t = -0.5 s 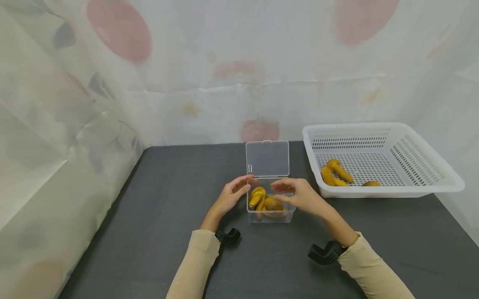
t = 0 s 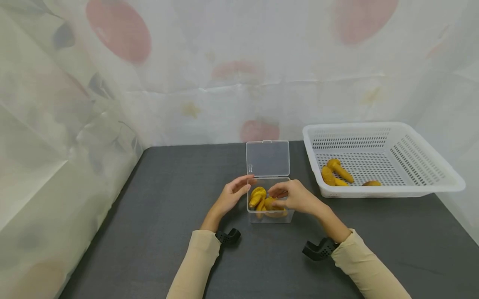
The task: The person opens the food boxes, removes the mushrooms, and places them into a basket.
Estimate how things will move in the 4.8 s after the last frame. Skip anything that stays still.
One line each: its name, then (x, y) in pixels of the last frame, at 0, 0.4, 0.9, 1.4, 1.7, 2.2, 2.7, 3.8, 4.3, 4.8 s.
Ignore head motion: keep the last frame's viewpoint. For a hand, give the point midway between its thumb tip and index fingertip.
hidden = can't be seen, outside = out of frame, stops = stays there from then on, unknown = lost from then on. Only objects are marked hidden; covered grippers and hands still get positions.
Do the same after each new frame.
brownish-yellow mushroom with bulbous stem: (271, 203) (272, 203) (272, 203) (272, 198) (272, 196) (275, 193) (282, 184) (319, 163) (333, 162) (342, 176)
right hand: (266, 200) (265, 205) (267, 203) (269, 199) (270, 197) (273, 194) (282, 185) (323, 165) (336, 161) (339, 161)

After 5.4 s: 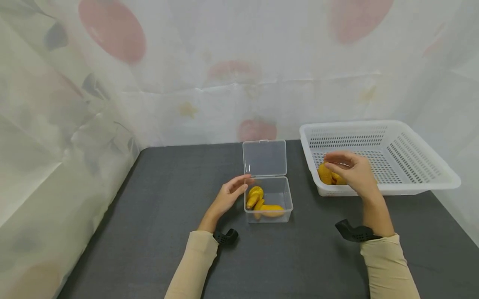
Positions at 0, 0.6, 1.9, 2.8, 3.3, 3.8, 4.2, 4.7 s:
right hand: (322, 162) (289, 175) (248, 199) (246, 203) (248, 200) (249, 197) (248, 195) (251, 192)

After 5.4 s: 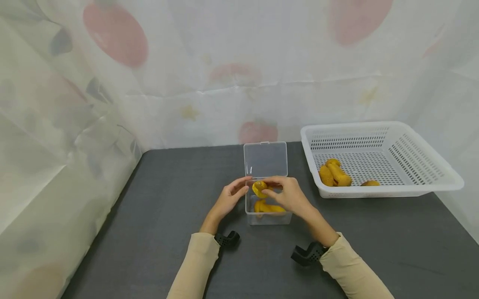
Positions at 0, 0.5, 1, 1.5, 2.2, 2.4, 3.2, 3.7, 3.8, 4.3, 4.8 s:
yellow mushroom with wide round cap: (261, 189) (265, 187) (276, 182) (292, 173) (316, 163) (323, 160) (324, 151) (316, 152) stops
right hand: (256, 188) (262, 187) (274, 182) (292, 172) (318, 161) (325, 159) (325, 147) (321, 155) (318, 157) (307, 163) (287, 177)

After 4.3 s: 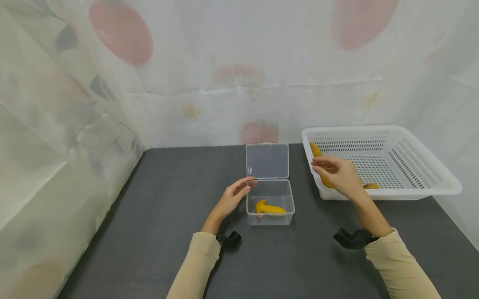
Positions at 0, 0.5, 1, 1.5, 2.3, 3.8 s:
right hand: (308, 165) (289, 178) (273, 190) (258, 196) (251, 203) (257, 208)

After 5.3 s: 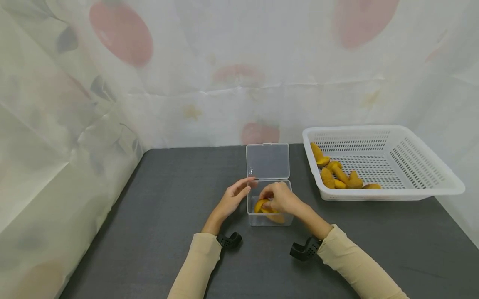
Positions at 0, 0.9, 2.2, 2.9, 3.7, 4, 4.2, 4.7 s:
yellow mushroom with long stem: (269, 210) (271, 200) (286, 185) (299, 177) (316, 165) (322, 163) (325, 163) (325, 167)
right hand: (257, 204) (265, 189) (285, 173) (300, 166) (317, 152) (324, 150) (326, 149) (329, 151)

